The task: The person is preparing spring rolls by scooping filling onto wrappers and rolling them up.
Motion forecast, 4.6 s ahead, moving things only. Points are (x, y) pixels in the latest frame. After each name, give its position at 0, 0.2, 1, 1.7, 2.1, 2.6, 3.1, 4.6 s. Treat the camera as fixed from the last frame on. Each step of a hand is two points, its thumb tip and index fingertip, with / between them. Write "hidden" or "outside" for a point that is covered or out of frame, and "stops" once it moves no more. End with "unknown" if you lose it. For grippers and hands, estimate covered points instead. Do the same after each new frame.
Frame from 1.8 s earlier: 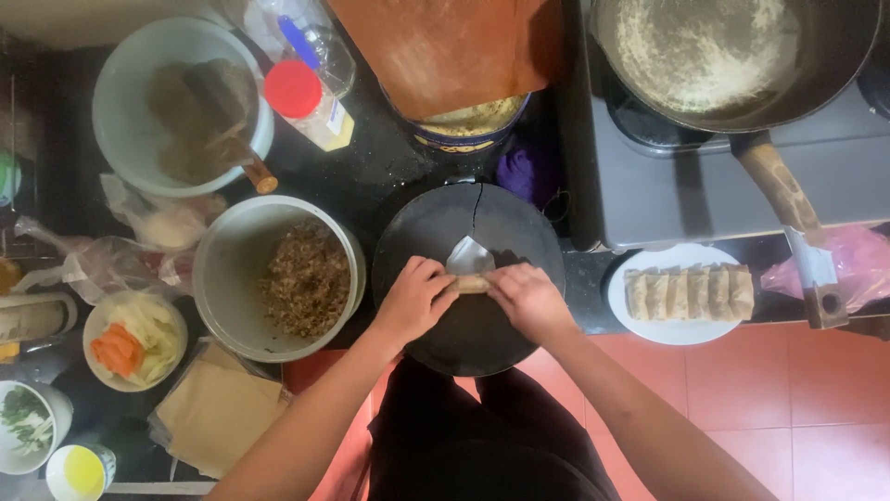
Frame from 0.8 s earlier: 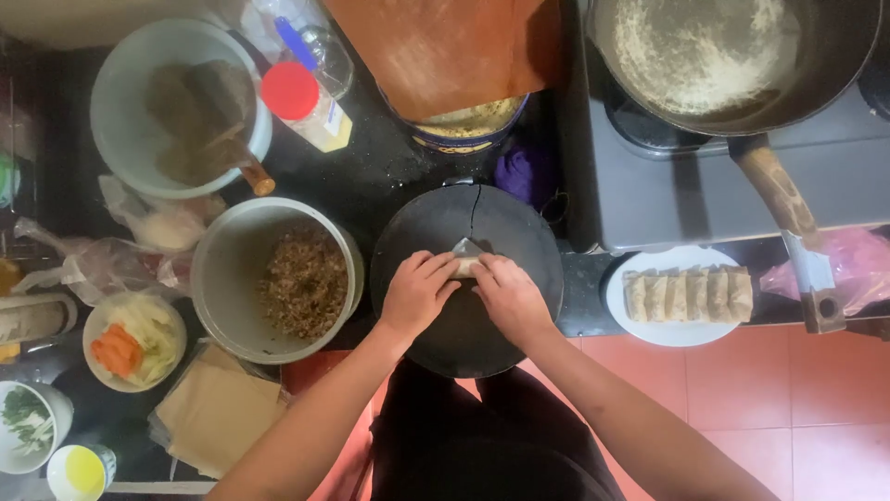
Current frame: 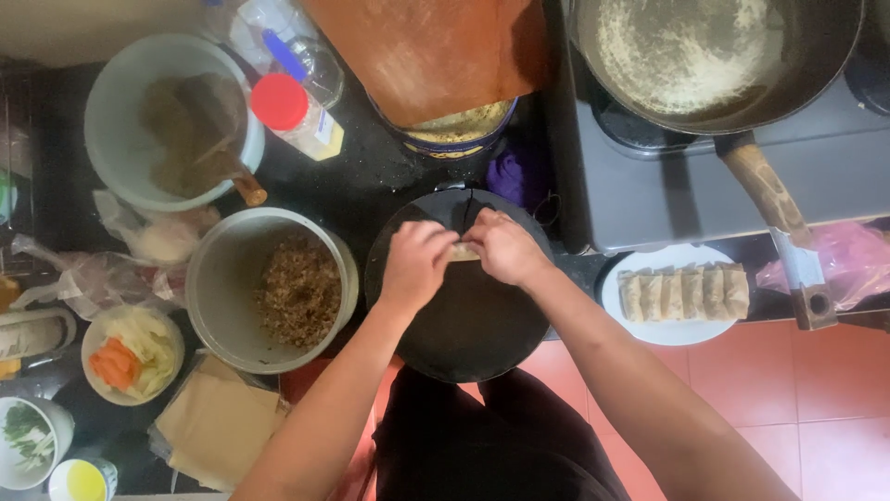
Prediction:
rolled spring roll: (464, 250) (468, 246) (573, 347) (651, 333) (645, 326) (649, 327) (664, 329) (664, 329)
left hand: (451, 247)/(458, 239) (459, 269)/(461, 246) (585, 340)/(584, 358) (671, 345)/(650, 338) (649, 331)/(626, 329) (655, 334)/(637, 340) (501, 332)/(492, 333) (363, 336)/(381, 337)
right hand: (468, 247)/(470, 244) (469, 235)/(471, 231) (593, 353)/(587, 328) (684, 332)/(675, 341) (685, 317)/(686, 328) (685, 319)/(686, 331) (656, 337)/(650, 364) (491, 341)/(479, 330)

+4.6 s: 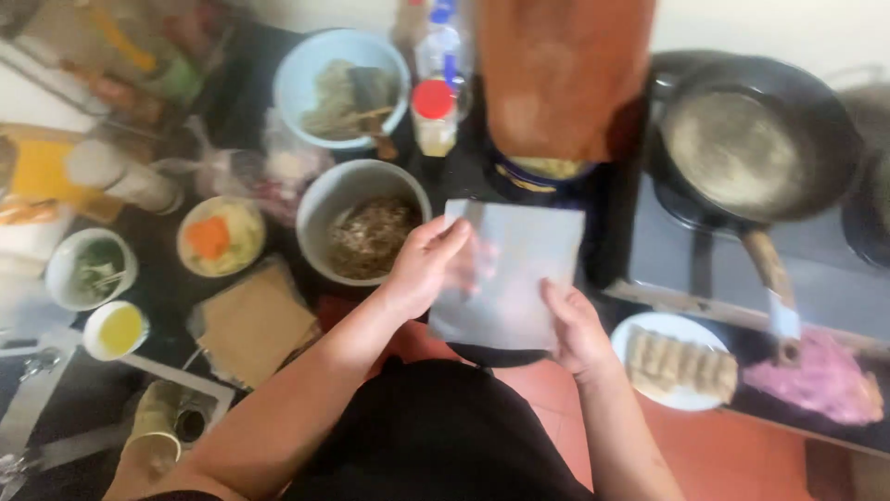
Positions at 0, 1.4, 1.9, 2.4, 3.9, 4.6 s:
translucent rice paper wrapper: (506, 276) (510, 296) stops
metal spoon: hidden (346, 206) (336, 246) hidden (527, 326) (524, 329)
left hand: (473, 224)/(478, 236) (324, 262)/(326, 261) (324, 262)/(323, 260) (320, 258)/(322, 259) (498, 340)/(484, 334) (503, 343)/(477, 343)
right hand: (543, 285)/(530, 283) (351, 201)/(356, 203) (332, 242)/(340, 247) (350, 270)/(354, 270) (554, 342)/(548, 331) (550, 340)/(548, 330)

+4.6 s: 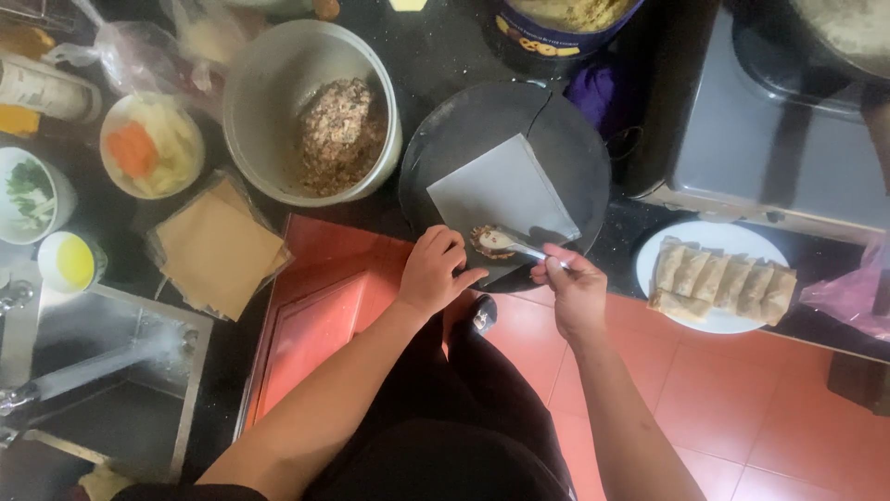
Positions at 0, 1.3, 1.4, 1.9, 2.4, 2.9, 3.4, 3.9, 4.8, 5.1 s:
metal spoon: (519, 246) (345, 129) (326, 134) (324, 141) (323, 149) (523, 222) (520, 241) (503, 182) hidden hidden
left hand: (488, 269)/(455, 269) (318, 205)/(321, 216) (308, 197)/(316, 217) (323, 203)/(323, 226) (314, 206)/(315, 216) (451, 273)/(441, 263) (490, 272)/(483, 270) (477, 272)/(471, 277) (481, 213)/(478, 216) (496, 181)/(493, 180)
right hand: (549, 259)/(548, 248) (372, 116)/(371, 116) (326, 123)/(335, 125) (315, 171)/(328, 176) (357, 108)/(347, 124) (571, 232)/(562, 232) (546, 270)/(546, 260) (562, 206)/(549, 193) (512, 228)/(524, 206) (517, 196)/(525, 194)

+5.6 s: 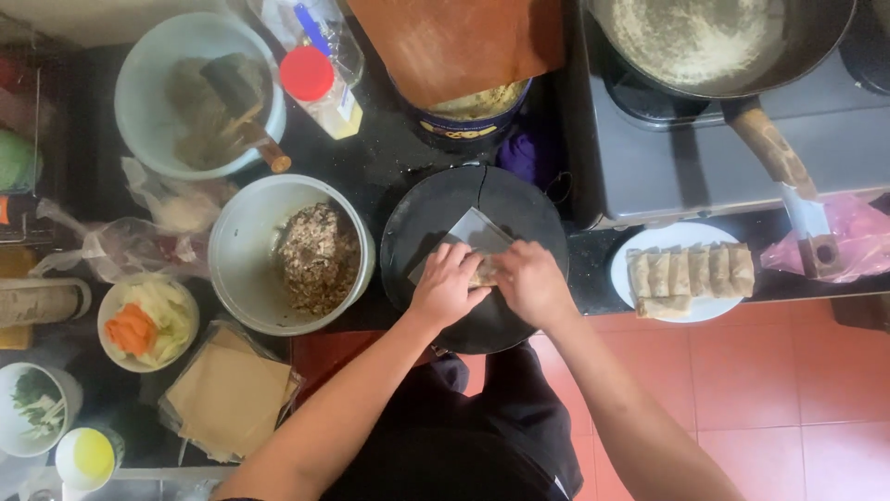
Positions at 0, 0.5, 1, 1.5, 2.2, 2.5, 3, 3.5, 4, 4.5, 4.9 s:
left hand: (487, 291)/(479, 260) (485, 301)/(479, 278) (481, 302)/(474, 285) (479, 290)/(471, 287) (477, 288)/(478, 277) stops
right hand: (499, 277)/(496, 265) (493, 302)/(492, 281) (487, 304)/(489, 285) (482, 290)/(488, 286) (506, 298)/(517, 258) (492, 312)/(521, 261) (487, 325)/(514, 267) (484, 327)/(512, 267) (493, 326)/(517, 268) (481, 329)/(506, 267) (526, 294)/(539, 299)

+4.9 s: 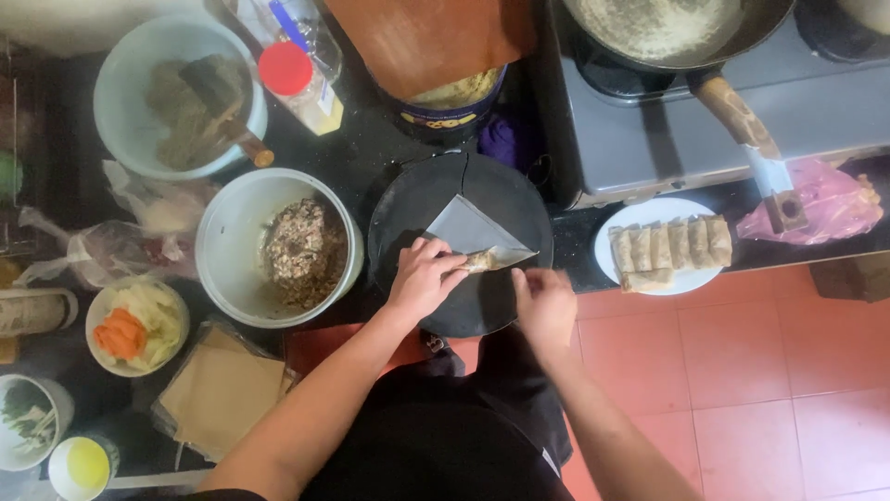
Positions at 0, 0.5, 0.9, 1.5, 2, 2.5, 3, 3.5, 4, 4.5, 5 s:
translucent rice paper wrapper: (471, 250) (467, 249) (461, 249) (463, 250) (451, 254) (452, 254) (456, 253) (454, 253) (450, 252) (462, 244) (464, 247)
left hand: (465, 273)/(465, 262) (464, 271)/(466, 261) (464, 272)/(465, 261) (461, 244)/(474, 252) (455, 292)/(437, 252) (478, 316)/(436, 251) (479, 310)/(436, 254) (470, 295)/(423, 245) (436, 267)/(437, 284) (461, 259)/(458, 263) (468, 273)/(464, 264)
right hand: (512, 273)/(526, 277) (494, 260)/(500, 264) (480, 272)/(478, 267) (480, 262)/(483, 257) (484, 270)/(476, 264) (481, 271)/(473, 262) (480, 270)/(475, 265) stops

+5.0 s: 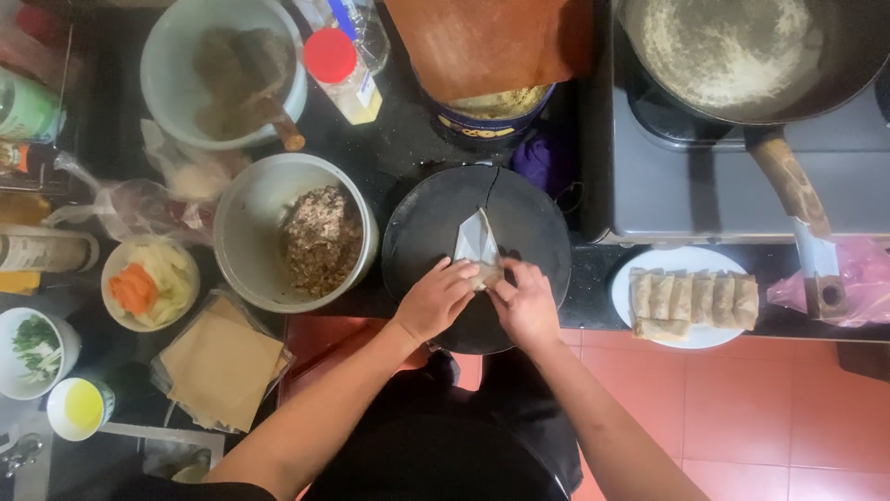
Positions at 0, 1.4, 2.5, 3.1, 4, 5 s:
translucent rice paper wrapper: (478, 264) (475, 264) (476, 253) (477, 255) (473, 256) (480, 241)
left hand: (478, 292)/(475, 282) (467, 270)/(465, 276) (467, 255)/(464, 250) (472, 269)/(465, 255) (467, 265)/(465, 256) (471, 249)/(469, 237)
right hand: (490, 289)/(492, 286) (487, 282)/(484, 272) (483, 267)/(484, 254) (489, 261)/(494, 248) (486, 267)/(488, 255) (486, 233)/(491, 227)

